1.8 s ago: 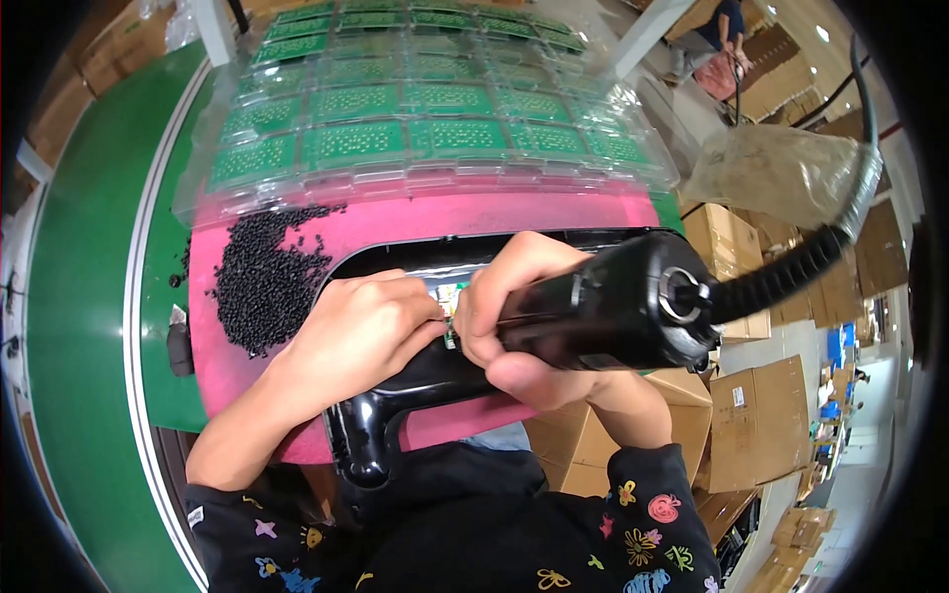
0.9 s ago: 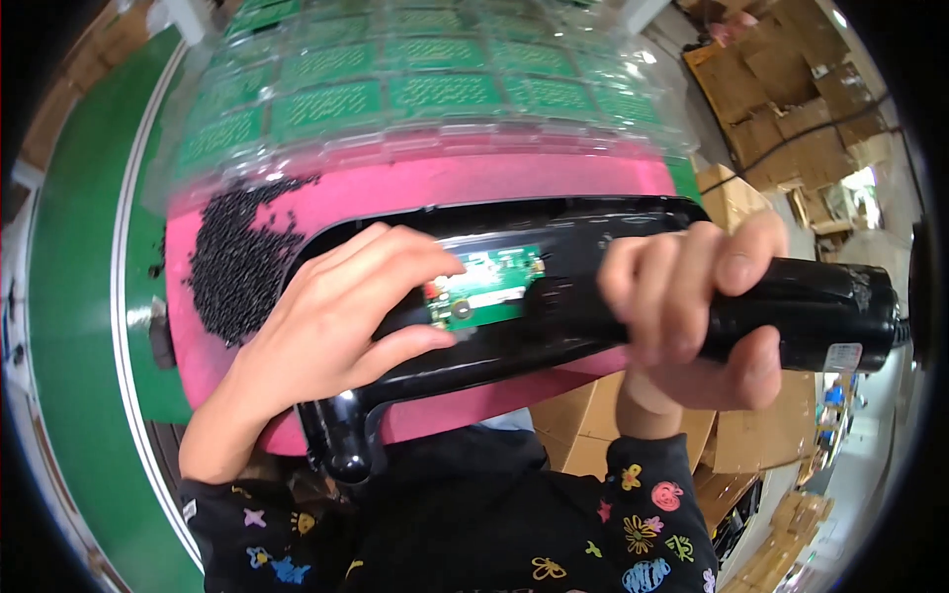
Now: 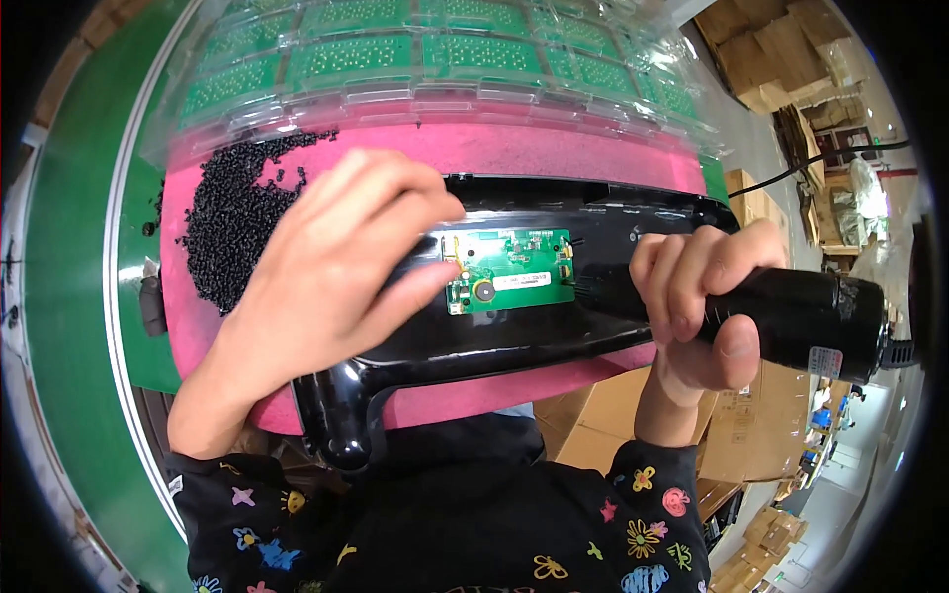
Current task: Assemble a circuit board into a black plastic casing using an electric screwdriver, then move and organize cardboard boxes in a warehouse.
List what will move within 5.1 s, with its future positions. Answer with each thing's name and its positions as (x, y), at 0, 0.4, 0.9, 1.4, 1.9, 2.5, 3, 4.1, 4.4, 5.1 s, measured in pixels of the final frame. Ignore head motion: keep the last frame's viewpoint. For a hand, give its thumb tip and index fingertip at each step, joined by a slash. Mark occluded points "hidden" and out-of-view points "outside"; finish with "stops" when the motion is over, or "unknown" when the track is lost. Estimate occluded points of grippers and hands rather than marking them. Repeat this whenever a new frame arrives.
black electric screwdriver: (756, 311) (737, 224) (650, 140) stops
black plastic casing with green circuit board: (507, 282) (528, 305) (551, 302) (53, 352) (71, 253) hidden hidden (87, 499) stops
large empty cardboard box with open flaps: (605, 423) (605, 423) (605, 423) (605, 423) (629, 417) (627, 442) (676, 507) (699, 517) (693, 526) (676, 536)
small black utility knife: hidden hidden hidden hidden hidden hidden (695, 312) (685, 424) (670, 451) (687, 448)
red plastic stool: hidden hidden hidden hidden hidden (472, 376) hidden (391, 487) (343, 397) (343, 397)
left hand: (431, 273)/(442, 216) (404, 231)/(403, 201) (260, 354)/(249, 323) (57, 434)/(51, 405) (82, 279)/(66, 261) (228, 193)/(214, 179) (698, 325)/(706, 312) (681, 435)/(679, 428) (664, 460)/(670, 453) (683, 455)/(694, 447)
right hand: (741, 340)/(732, 262) (762, 220)/(723, 198) (826, 380)/(778, 426) (664, 378)/(660, 373) (531, 419)/(535, 434) (537, 437)/(538, 441) (631, 508)/(638, 514) (435, 531)/(426, 525) (324, 412)/(316, 404) (400, 526)/(396, 515)

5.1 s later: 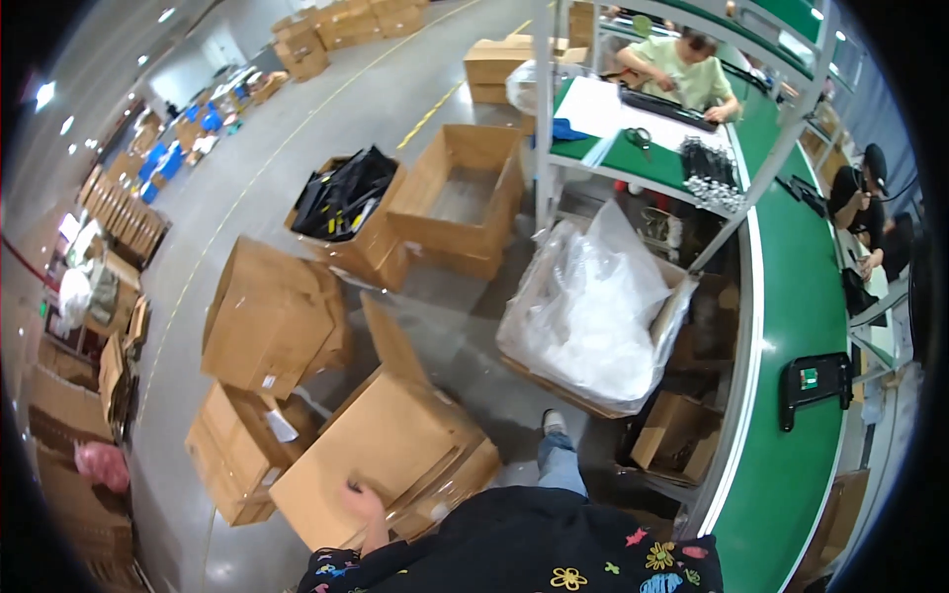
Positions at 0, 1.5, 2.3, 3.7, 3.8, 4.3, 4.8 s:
large empty cardboard box with open flaps: (378, 452) (361, 469) (201, 329) (124, 298) (129, 324) (159, 369) (158, 393)
small black utility knife: (353, 486) (494, 431) hidden (220, 366) (220, 382) (243, 520) (277, 542)
left hand: (357, 482)/(346, 478) (486, 452)/(477, 444) (360, 363)/(347, 359) (219, 360)/(222, 361) (239, 390)/(243, 390) (239, 533)/(241, 525) (271, 545)/(273, 541)
right hand: (576, 496)/(574, 502) (360, 412)/(376, 398) (251, 233)/(256, 223) (129, 249)/(140, 246) (139, 275)/(149, 268) (154, 345)/(152, 329) (173, 394)/(163, 381)

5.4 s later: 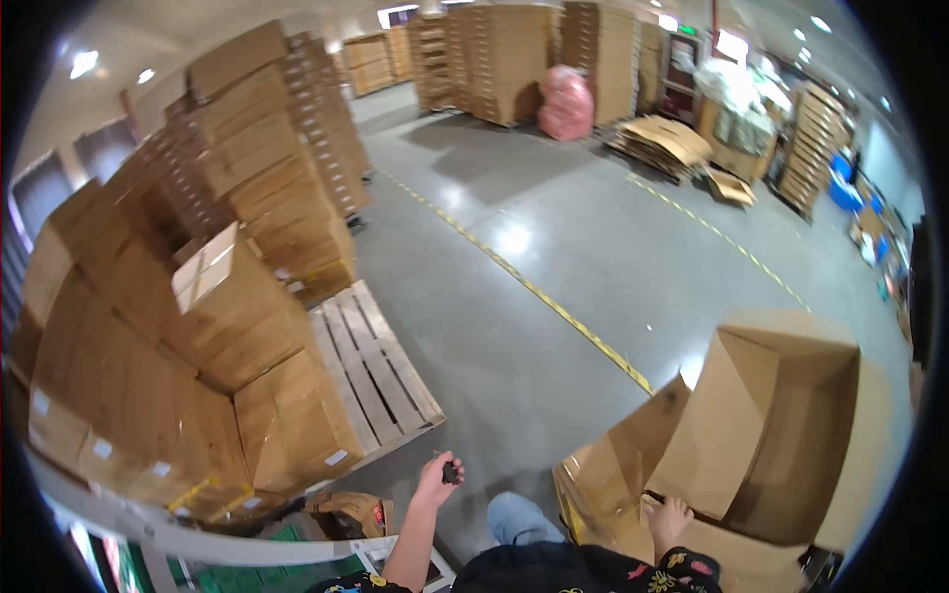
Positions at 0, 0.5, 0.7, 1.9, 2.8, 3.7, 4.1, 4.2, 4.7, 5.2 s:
large empty cardboard box with open flaps: (771, 445) (765, 482) (775, 481) (604, 242) (546, 216) (570, 219) (570, 219) (570, 219) (570, 219) (562, 222)
small black utility knife: (449, 473) hidden hidden hidden (488, 179) (547, 181) (547, 207) (546, 206) (545, 206) (559, 209)
left hand: (442, 452)/(444, 457) (408, 439)/(409, 442) (395, 430)/(400, 434) (431, 247)/(432, 252) (492, 178)/(491, 182) (522, 168)/(521, 172) (515, 177)/(514, 178) (520, 173)/(519, 174) (527, 187)/(527, 190) (551, 211)/(559, 210)
right hand: (649, 508)/(668, 504) (645, 509)/(650, 512) (667, 462)/(669, 466) (626, 167)/(626, 174) (511, 224)/(512, 229) (543, 177)/(545, 182) (547, 203)/(546, 210) (543, 204)/(547, 208) (546, 207)/(545, 206) (638, 254)/(642, 257)

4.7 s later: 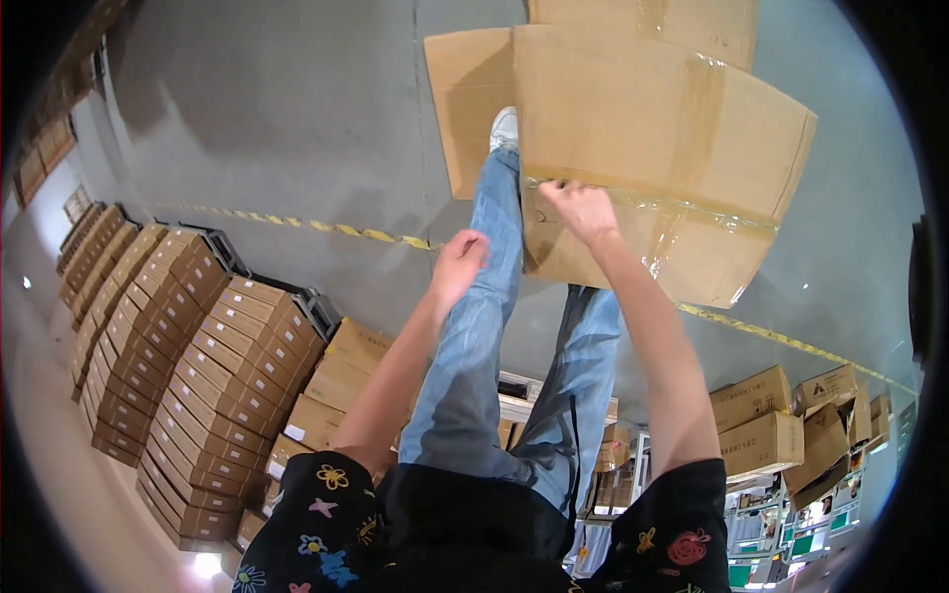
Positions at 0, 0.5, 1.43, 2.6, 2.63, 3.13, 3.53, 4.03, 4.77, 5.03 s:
large empty cardboard box with open flaps: (645, 163) (631, 182) (632, 172) (639, 199) (646, 193) (638, 221) (661, 194) (620, 213) (607, 197) (609, 197)
small black utility knife: (558, 185) (612, 175) (710, 163) (759, 275) (758, 279) (753, 374) (597, 198) (704, 259) (621, 266) (631, 250)
left hand: (480, 240)/(485, 242) (598, 219)/(612, 180) (634, 301)/(621, 297) (623, 315)/(612, 310) (626, 316)/(614, 311) (594, 386)/(606, 369) (585, 377)/(597, 350) (565, 358)/(569, 347) (587, 300)/(566, 259) (554, 310)/(538, 272)
right hand: (568, 194)/(559, 184) (817, 289)/(821, 284) (705, 175)/(716, 169) (759, 281)/(762, 267) (760, 280)/(761, 267) (741, 373)/(746, 369) (610, 184)/(594, 182) (682, 244)/(672, 243) (604, 264)/(604, 252) (643, 262)/(639, 241)

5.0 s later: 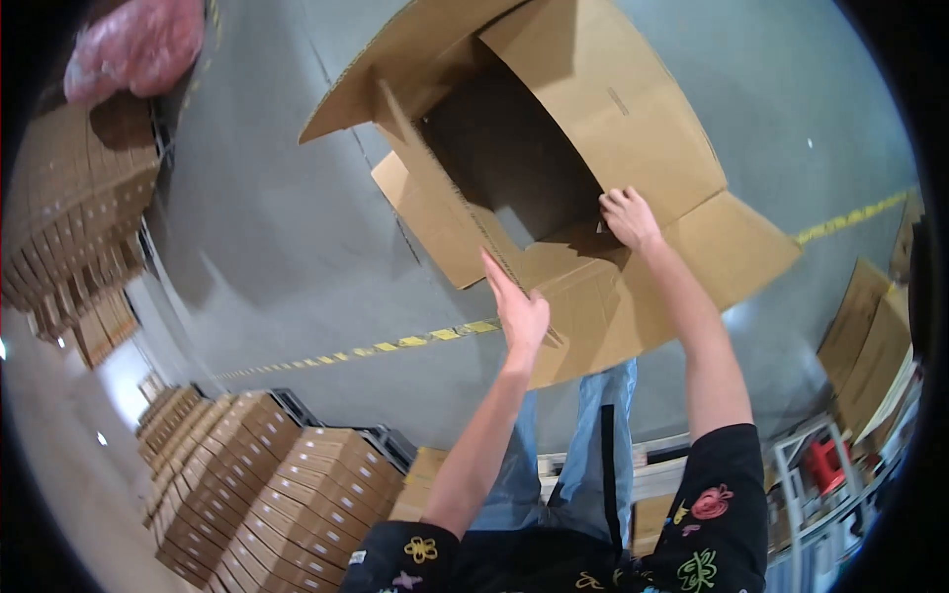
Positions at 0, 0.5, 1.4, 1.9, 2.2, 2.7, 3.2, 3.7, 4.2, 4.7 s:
large empty cardboard box with open flaps: (541, 178) (630, 190) (881, 325) hidden hidden hidden hidden hidden hidden hidden
small black utility knife: (603, 216) (783, 282) (893, 419) hidden hidden hidden hidden hidden hidden outside
left hand: (528, 289)/(479, 251) (532, 379)/(528, 337) unknown
right hand: (621, 219)/(606, 205) (781, 296)/(786, 284) (898, 412)/(891, 409) unknown

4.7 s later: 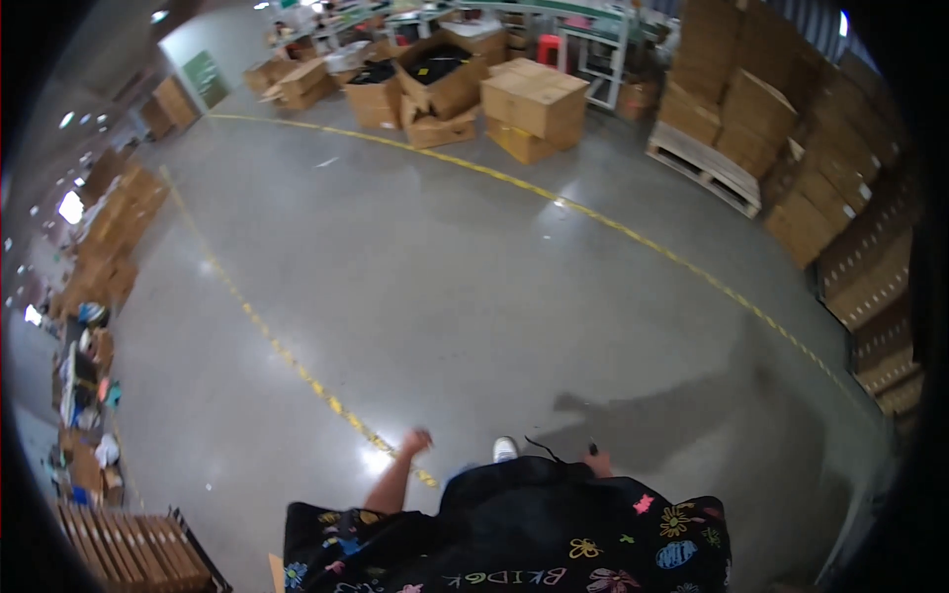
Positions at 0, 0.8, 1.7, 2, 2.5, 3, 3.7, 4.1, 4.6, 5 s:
small black utility knife: (593, 449) hidden (634, 144) (623, 120) (595, 110) (599, 113) (581, 80) (575, 46) (578, 23) (581, 33)
cardboard box sealed with clear tape: (534, 98) (534, 98) (534, 98) (534, 98) (560, 113) (560, 117) (559, 108) (565, 79) (538, 61) (540, 59)
left hand: (429, 435)/(432, 439) (477, 248)/(477, 253) (554, 166)/(555, 170) (550, 139)/(541, 144) (559, 140)/(552, 147) (562, 132)/(555, 140) (555, 103)/(557, 106) (563, 57)/(566, 61) (533, 44)/(530, 46) (584, 81)/(584, 85)
right hand: (581, 453)/(585, 459) (599, 316)/(599, 322) (630, 147)/(629, 149) (621, 121)/(619, 122) (594, 111)/(594, 111) (596, 114)/(597, 111) (579, 80)/(584, 83) (574, 45)/(577, 49) (575, 23)/(575, 26) (577, 34)/(576, 35)

